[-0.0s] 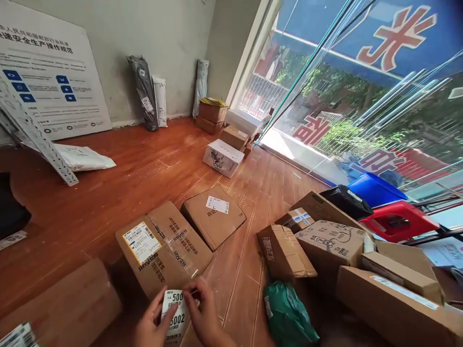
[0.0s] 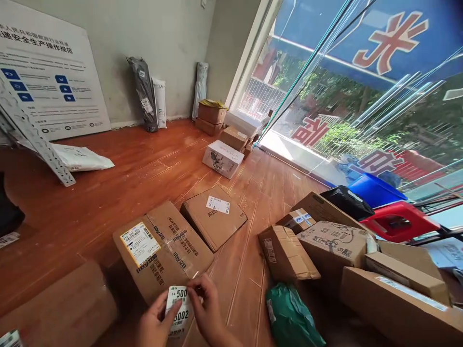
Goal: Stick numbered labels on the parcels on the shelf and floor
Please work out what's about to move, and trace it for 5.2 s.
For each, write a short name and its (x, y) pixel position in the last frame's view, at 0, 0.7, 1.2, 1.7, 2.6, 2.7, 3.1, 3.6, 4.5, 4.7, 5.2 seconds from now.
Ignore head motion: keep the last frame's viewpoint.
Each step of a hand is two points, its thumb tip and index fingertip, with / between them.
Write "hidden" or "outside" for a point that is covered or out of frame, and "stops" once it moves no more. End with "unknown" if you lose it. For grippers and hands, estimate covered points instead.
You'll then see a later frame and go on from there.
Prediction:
strip of numbered labels: (178, 316) (186, 300) (192, 296) (193, 295) (194, 317) (189, 332) outside outside outside outside outside
white label 5001: (178, 295) (184, 283) (193, 280) (215, 235) stops
white label 5002: (179, 316) (187, 294) (193, 291) (194, 285) (193, 302) (189, 306) outside outside hidden hidden hidden
white label 5003: hidden (187, 307) (193, 303) (195, 298) (195, 323) (190, 330) hidden hidden outside outside outside
left hand: (180, 297)/(177, 289) (184, 289)/(174, 299) unknown
right hand: (189, 287)/(186, 291) (195, 276)/(190, 278) (202, 273)/(199, 275) (216, 230)/(218, 228) (196, 297)/(196, 293) (196, 300)/(194, 297) (180, 346)/(180, 341) outside outside outside outside

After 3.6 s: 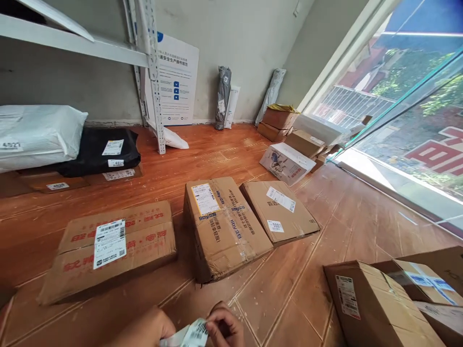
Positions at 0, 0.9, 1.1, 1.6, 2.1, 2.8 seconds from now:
strip of numbered labels: (181, 340) (105, 330) (107, 313) (109, 301) (110, 339) outside
white label 5003: hidden (128, 325) (131, 300) (118, 283) (115, 312) (158, 265)
white label 5004: hidden hidden hidden (116, 307) (117, 337) (114, 330)
left hand: (177, 346)/outside (87, 334)/outside (101, 309)/(87, 337) (107, 285)/(114, 289) (121, 301)/(118, 316) outside
right hand: (213, 320)/(208, 320) (187, 327)/(184, 301) (127, 302)/(138, 273) (116, 266)/(124, 275) (116, 301)/(124, 304) (161, 258)/(164, 263)

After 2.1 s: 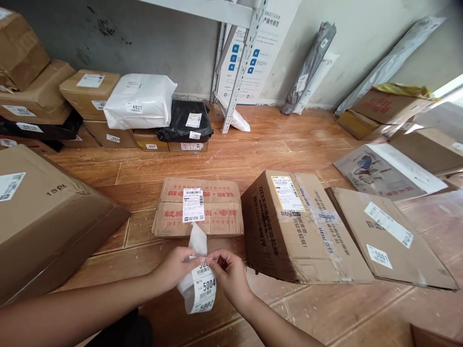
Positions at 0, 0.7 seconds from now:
strip of numbered labels: (200, 285) (175, 291)
white label 5003: (202, 266) (232, 241)
white label 5004: (205, 287) (188, 272)
left hand: (208, 260)/(200, 268) (174, 287)/(175, 286)
right hand: (205, 258)/(206, 262) (236, 236)/(235, 241)

